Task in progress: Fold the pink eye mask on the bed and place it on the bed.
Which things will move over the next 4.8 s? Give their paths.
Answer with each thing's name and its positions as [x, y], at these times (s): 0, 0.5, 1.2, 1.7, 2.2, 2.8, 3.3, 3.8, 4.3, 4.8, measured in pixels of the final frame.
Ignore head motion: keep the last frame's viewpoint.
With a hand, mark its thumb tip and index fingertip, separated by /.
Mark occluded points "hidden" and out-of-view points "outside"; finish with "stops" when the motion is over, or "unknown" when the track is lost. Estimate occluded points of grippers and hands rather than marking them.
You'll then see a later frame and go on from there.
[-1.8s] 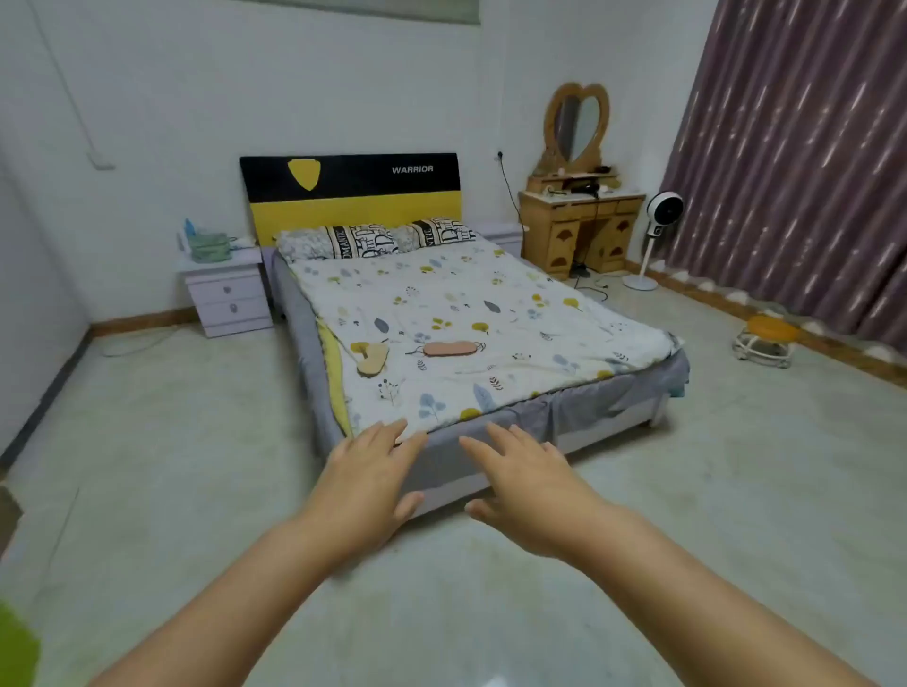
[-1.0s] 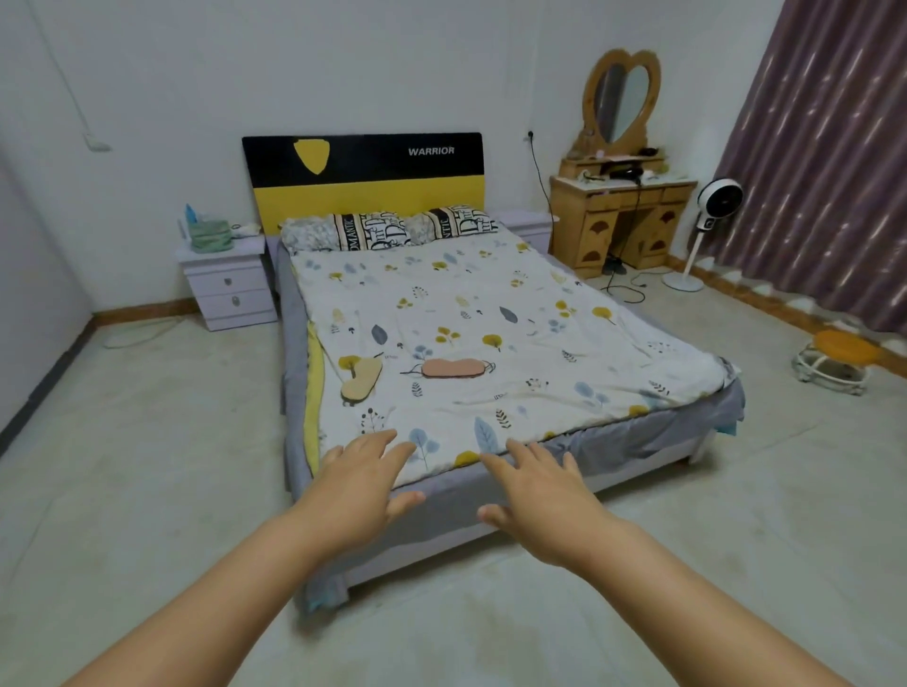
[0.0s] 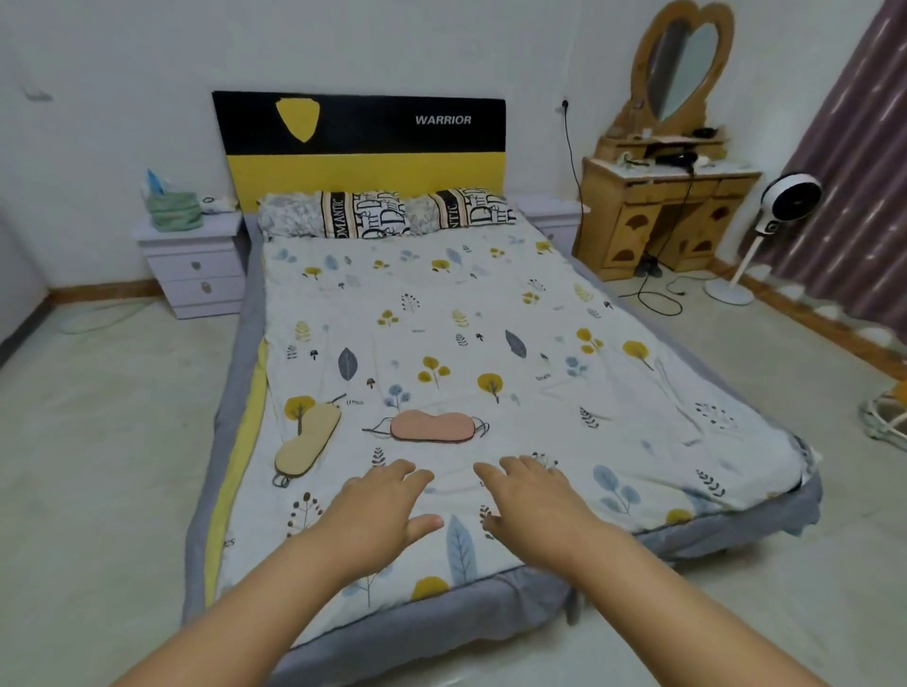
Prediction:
pink eye mask with grey back: [432, 426] [432, 426] [432, 426] [432, 426] [434, 427] [435, 424] [411, 416] [421, 419] stops
left hand: [442, 512]/[434, 466] [426, 398]/[422, 376] [426, 366]/[421, 363] [415, 422]/[419, 411] [423, 437]/[418, 419] [409, 414]/[405, 411] [403, 400]/[408, 412] [410, 415]/[411, 404] [420, 420]/[416, 409] [411, 412]/[406, 405]
right hand: [484, 511]/[477, 461] [465, 403]/[463, 382] [453, 371]/[449, 356] [455, 413]/[455, 405] [451, 427]/[452, 421] [463, 413]/[466, 412] [412, 413]/[402, 406] [433, 406]/[435, 405] [425, 411]/[434, 398] [422, 405]/[429, 395]

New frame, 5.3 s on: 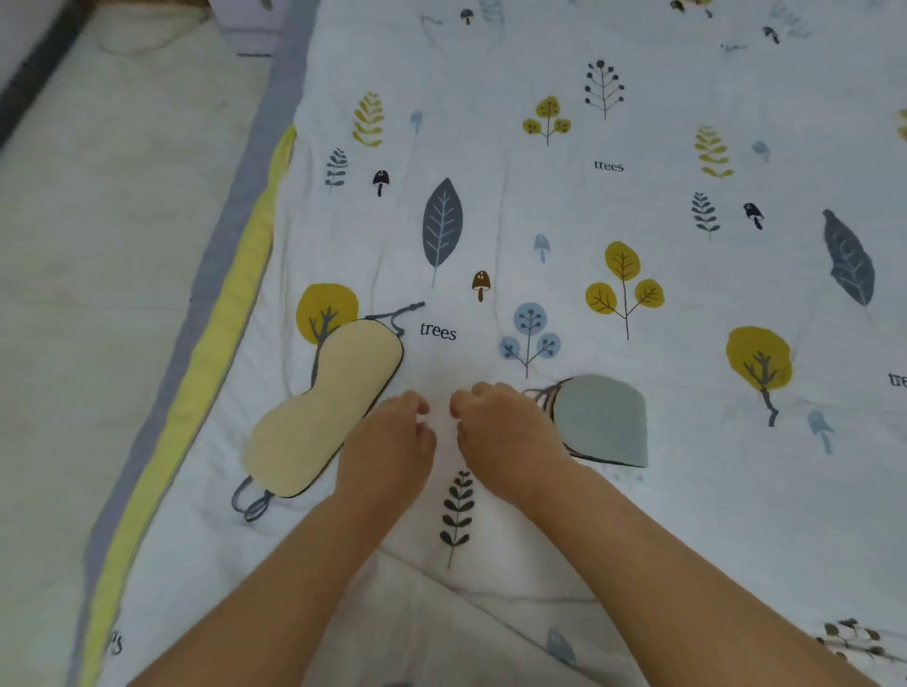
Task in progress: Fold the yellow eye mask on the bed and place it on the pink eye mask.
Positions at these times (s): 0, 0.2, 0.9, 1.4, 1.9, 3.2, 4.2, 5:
yellow eye mask with green back: [325, 408] [325, 408] [333, 425] [375, 406] [304, 425] [389, 423] [544, 412] [595, 430]
left hand: [418, 416]/[424, 396] [337, 425]/[341, 421] [290, 432]/[310, 391] [321, 409]/[299, 377] [266, 400]/[293, 394] [377, 411]/[370, 370] [533, 379]/[530, 368] [588, 413]/[572, 380]
right hand: [461, 415]/[454, 401] [403, 408]/[390, 399] [352, 387]/[352, 379] [419, 377]/[445, 355] [296, 419]/[302, 389] [388, 418]/[394, 370] [563, 380]/[579, 376] [613, 407]/[624, 395]

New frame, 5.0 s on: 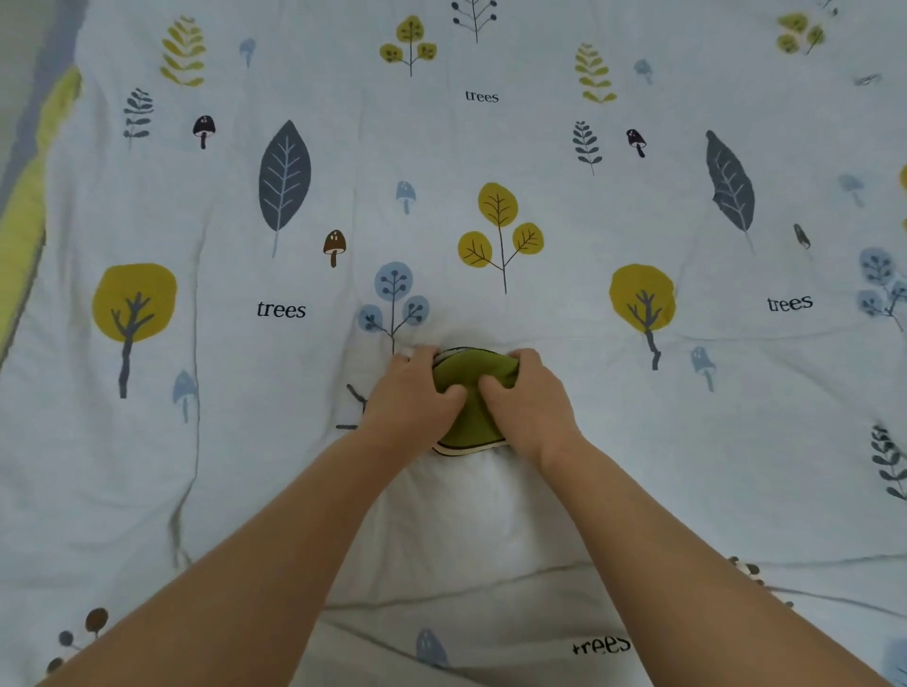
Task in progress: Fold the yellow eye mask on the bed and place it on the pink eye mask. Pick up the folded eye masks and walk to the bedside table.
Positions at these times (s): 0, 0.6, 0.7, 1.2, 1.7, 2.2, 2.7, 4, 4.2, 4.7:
yellow eye mask with green back: [472, 399] [383, 436] [312, 466] hidden hidden hidden hidden hidden hidden hidden
left hand: [456, 383]/[443, 347] [335, 385]/[340, 319] [248, 389]/[256, 308] unknown
right hand: [483, 372]/[501, 356] [404, 372]/[436, 354] [337, 380]/[375, 348] unknown

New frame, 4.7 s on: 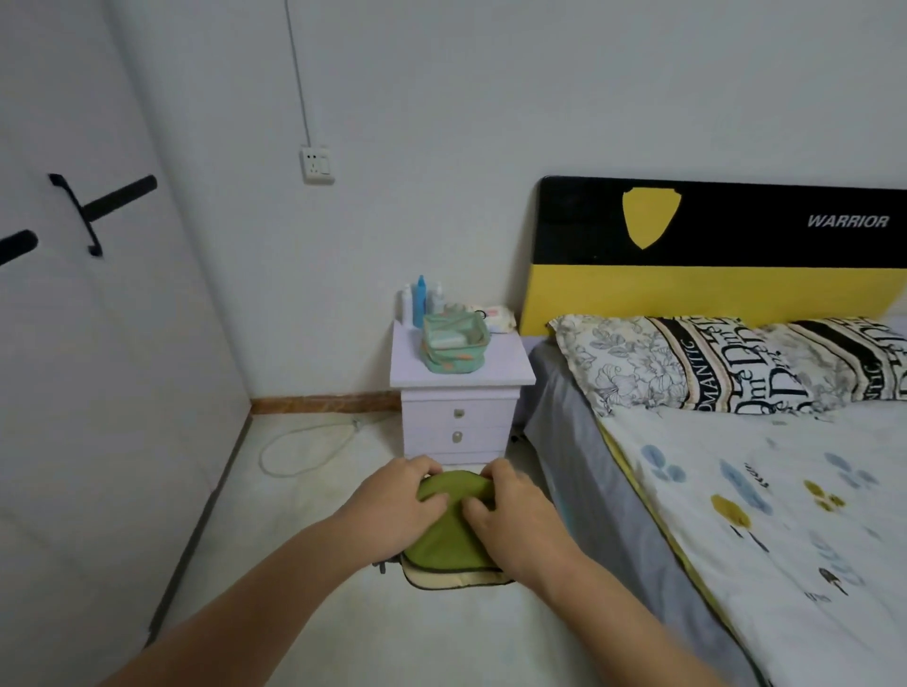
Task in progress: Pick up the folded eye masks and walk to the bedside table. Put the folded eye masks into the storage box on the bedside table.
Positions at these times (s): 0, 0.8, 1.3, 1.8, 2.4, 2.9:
yellow eye mask with green back: [453, 528] [491, 337] [470, 289] [467, 290] [455, 331] [454, 350]
left hand: [445, 486]/[446, 464] [485, 318]/[481, 314] [467, 274]/[465, 273] [462, 281]/[464, 278] [450, 327]/[449, 326] [449, 345]/[446, 343]
right hand: [467, 488]/[476, 474] [495, 314]/[499, 314] [473, 273]/[476, 275] [469, 279]/[470, 280] [458, 323]/[459, 324] [455, 342]/[457, 343]

